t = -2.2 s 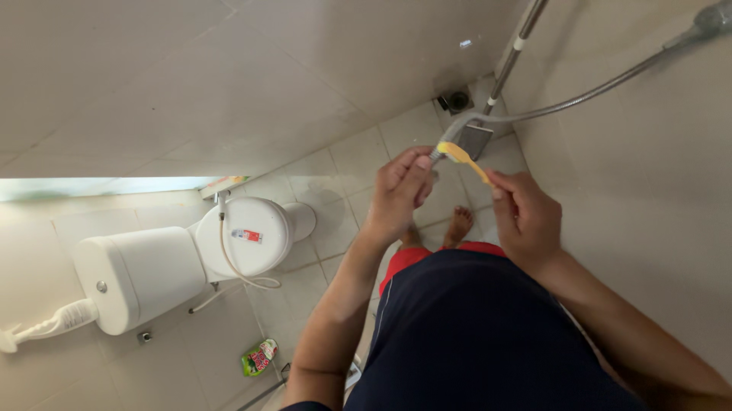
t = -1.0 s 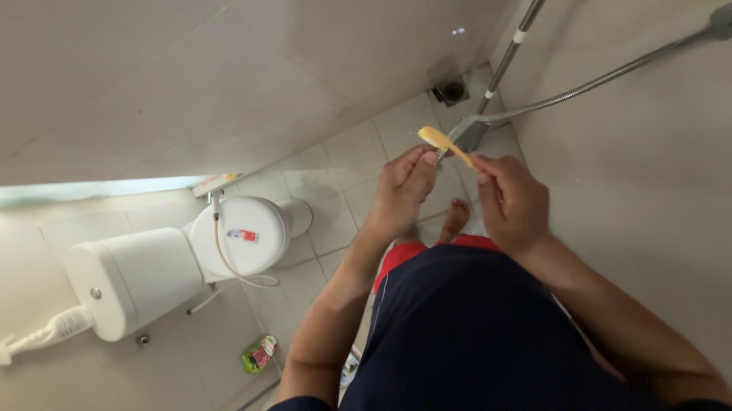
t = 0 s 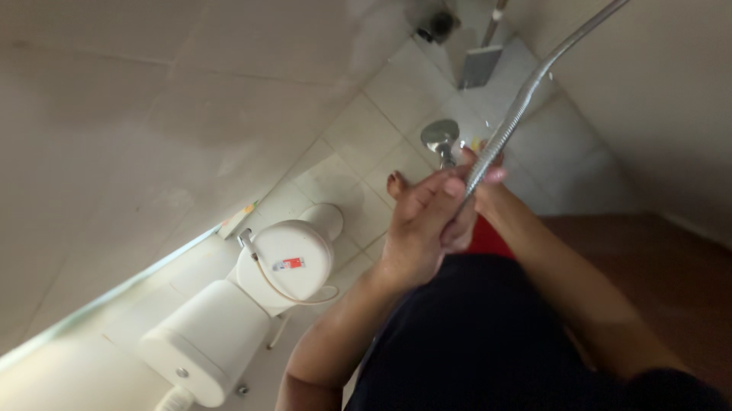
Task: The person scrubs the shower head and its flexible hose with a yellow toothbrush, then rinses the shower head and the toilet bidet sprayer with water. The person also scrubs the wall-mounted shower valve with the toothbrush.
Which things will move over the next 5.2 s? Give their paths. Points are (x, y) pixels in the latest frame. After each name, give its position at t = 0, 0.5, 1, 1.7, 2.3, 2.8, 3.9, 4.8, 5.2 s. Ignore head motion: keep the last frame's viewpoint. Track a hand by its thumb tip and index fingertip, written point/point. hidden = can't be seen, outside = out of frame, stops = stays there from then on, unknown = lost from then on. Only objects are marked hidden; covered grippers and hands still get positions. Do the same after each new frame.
yellow toothbrush: (476, 147) (478, 141) (455, 139) (422, 90) (413, 70) (421, 63) (413, 82) (417, 84) (429, 62)
chrome shower head with flexible hose: (444, 146) (441, 105) (408, 104) (418, 87) (404, 88) (412, 81) (412, 80) (394, 80) (371, 83)
left hand: (453, 182)/(494, 172) (404, 139)/(400, 139) (428, 122)/(427, 120) (419, 116)/(416, 118) (413, 111)/(412, 117) (409, 107)/(405, 109) (409, 108)/(405, 110) (410, 112)/(393, 113) (392, 113)/(386, 119)
right hand: (459, 152)/(451, 155) (450, 167)/(450, 166) (442, 163)/(440, 163) (444, 90)/(446, 89) (436, 72)/(438, 73) (440, 60)/(444, 62) (435, 59)/(434, 58) (439, 70)/(436, 68) (453, 50)/(457, 52)

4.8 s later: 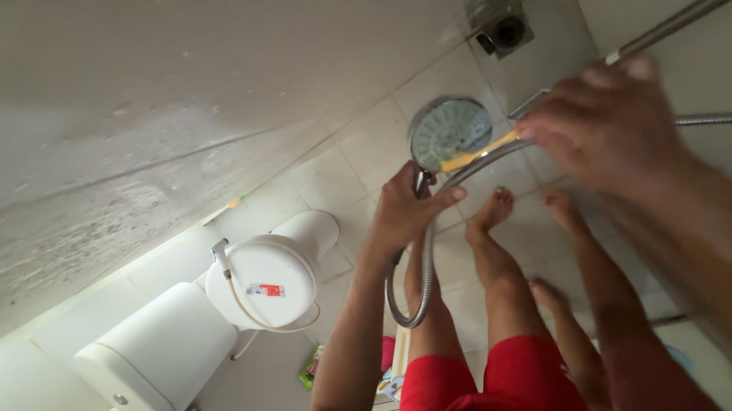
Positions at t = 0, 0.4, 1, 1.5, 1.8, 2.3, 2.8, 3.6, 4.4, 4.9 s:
yellow toothbrush: (480, 153) (509, 128) (456, 168) (467, 177) (507, 152) (494, 149) (501, 146) (466, 175) (636, 340) outside
chrome shower head with flexible hose: (448, 137) (412, 132) (421, 135) (438, 141) (439, 137) (437, 136) (465, 155) (476, 150) (564, 211) outside
left hand: (462, 192)/(434, 178) (434, 182)/(423, 186) (454, 184)/(442, 190) (462, 199)/(448, 203) (462, 198)/(447, 201) (459, 195)/(447, 194) (466, 204)/(453, 203) (469, 202)/(459, 188) (534, 322)/(522, 296) (654, 390)/(630, 336)
right hand: (520, 143)/(516, 139) (555, 124)/(559, 127) (515, 158)/(516, 160) (526, 174)/(526, 174) (540, 171)/(538, 172) (525, 172)/(523, 176) (539, 163)/(540, 173) (547, 169)/(546, 180) outside outside

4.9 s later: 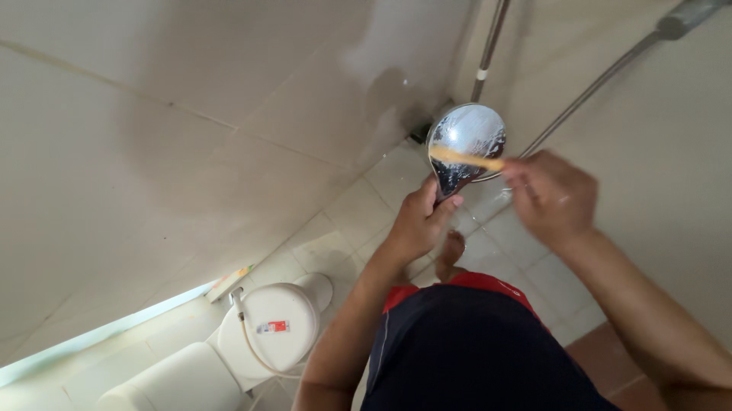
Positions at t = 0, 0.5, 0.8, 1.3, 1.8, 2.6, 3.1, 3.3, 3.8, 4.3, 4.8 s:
yellow toothbrush: (471, 160) (487, 159) (494, 148) (487, 136) (491, 106) (508, 106) (489, 139) (495, 138) (466, 150) (486, 154) (500, 148)
chrome shower head with flexible hose: (465, 142) (480, 117) (458, 111) (451, 112) (441, 117) (448, 135) (462, 132) (456, 130) (436, 202) (392, 240) (398, 230)
left hand: (459, 199)/(450, 186) (479, 176)/(472, 156) (471, 167)/(469, 165) (431, 159)/(461, 175) (411, 151)/(441, 190) (443, 173)/(444, 188) (461, 176)/(449, 179) (457, 179)/(444, 176) (418, 208)/(429, 181) (389, 193)/(407, 186) (382, 239)/(427, 196)
right hand: (515, 159)/(520, 160) (538, 153)/(540, 152) (535, 146)/(535, 146) (518, 140)/(520, 141) (520, 122)/(523, 124) (551, 125)/(553, 122) (535, 141)/(539, 138) (518, 147)/(520, 146) (469, 185)/(444, 193) (435, 164)/(453, 179) (453, 155)/(468, 176)

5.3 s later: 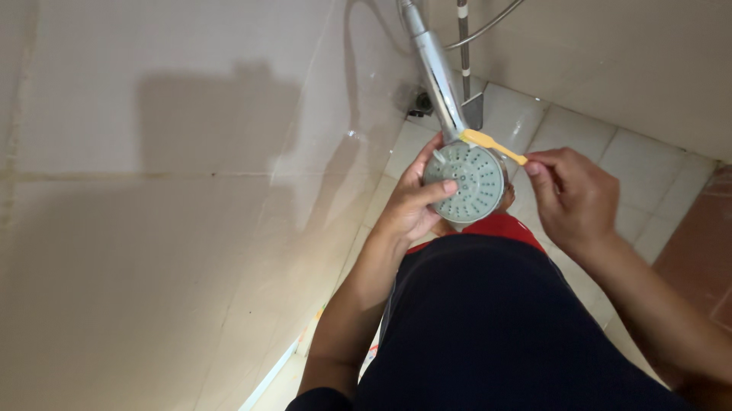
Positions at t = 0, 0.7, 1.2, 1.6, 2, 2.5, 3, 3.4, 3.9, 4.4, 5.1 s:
yellow toothbrush: (498, 147) (502, 154) (502, 153) (467, 161) (461, 170) (460, 155) (544, 59) (438, 111) (445, 147) (449, 152) (453, 150)
chrome shower head with flexible hose: (463, 178) (445, 168) (442, 172) (447, 185) (440, 186) (443, 197) (441, 198) (419, 227) (413, 219) (404, 226) (395, 240)
left hand: (453, 188)/(452, 131) (445, 176)/(437, 116) (441, 180)/(436, 122) (447, 194)/(440, 130) (439, 194)/(434, 134) (440, 206)/(448, 143) (435, 209)/(447, 148) (447, 170)/(446, 153) (441, 152)/(431, 146) (444, 161)/(436, 149) (444, 184)/(431, 187)
right hand: (526, 161)/(528, 160) (529, 173)/(531, 178) (525, 169)/(527, 173) (497, 169)/(502, 164) (492, 177)/(496, 172) (508, 135)/(504, 133) (528, 113)/(531, 82) (439, 140)/(441, 141) (482, 171)/(478, 161) (488, 159)/(484, 148) (488, 136)/(482, 136)

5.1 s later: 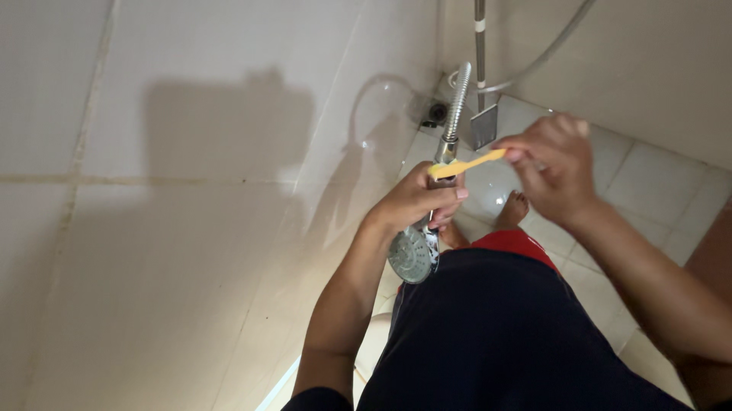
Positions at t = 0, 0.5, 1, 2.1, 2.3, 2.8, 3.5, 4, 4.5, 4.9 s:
yellow toothbrush: (471, 163) (483, 149) (471, 167) (517, 128) (522, 138) (538, 121) (508, 184) (518, 188) (477, 252) (489, 207)
chrome shower head with flexible hose: (414, 251) (407, 252) (405, 262) (476, 235) (506, 217) (529, 209) (503, 257) (469, 292) (470, 317) (474, 295)
left hand: (464, 196)/(450, 200) (461, 194)/(447, 201) (457, 202)/(454, 192) (501, 160)/(497, 167) (519, 154)/(515, 150) (503, 158)/(515, 169) (479, 203)/(488, 216) (426, 249)/(454, 251) (451, 271)/(462, 240) (463, 270)/(473, 232)
right hand: (507, 150)/(501, 149) (522, 143)/(514, 147) (509, 163)/(505, 160) (557, 127)/(551, 126) (567, 132)/(561, 128) (580, 117)/(576, 111) (553, 175)/(541, 166) (547, 196)/(541, 200) (509, 254)/(502, 248) (524, 215)/(522, 216)

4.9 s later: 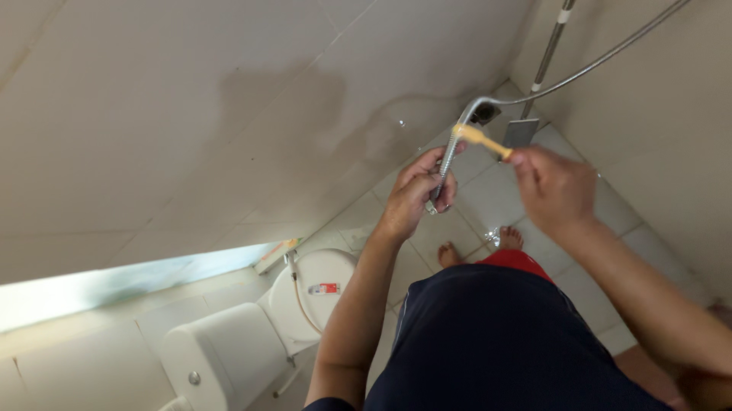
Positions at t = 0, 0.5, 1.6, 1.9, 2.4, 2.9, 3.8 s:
yellow toothbrush: (486, 142) (523, 124) (524, 148) (522, 124) (530, 118) (531, 123) (529, 138)
chrome shower head with flexible hose: (433, 203) (481, 196) (518, 193) (523, 176) (520, 173) (514, 193) (511, 154)
left hand: (436, 175)/(462, 150) (483, 160)/(505, 128) (514, 159)/(522, 129) (514, 160)/(520, 125) (517, 151)/(522, 138) (522, 157)/(521, 145) (528, 155)/(528, 132)
right hand: (512, 160)/(510, 163) (552, 134)/(552, 140) (565, 141)/(562, 141) (558, 135)/(553, 135) (561, 133)/(556, 137) (561, 138)/(558, 139) (568, 147)/(564, 146)

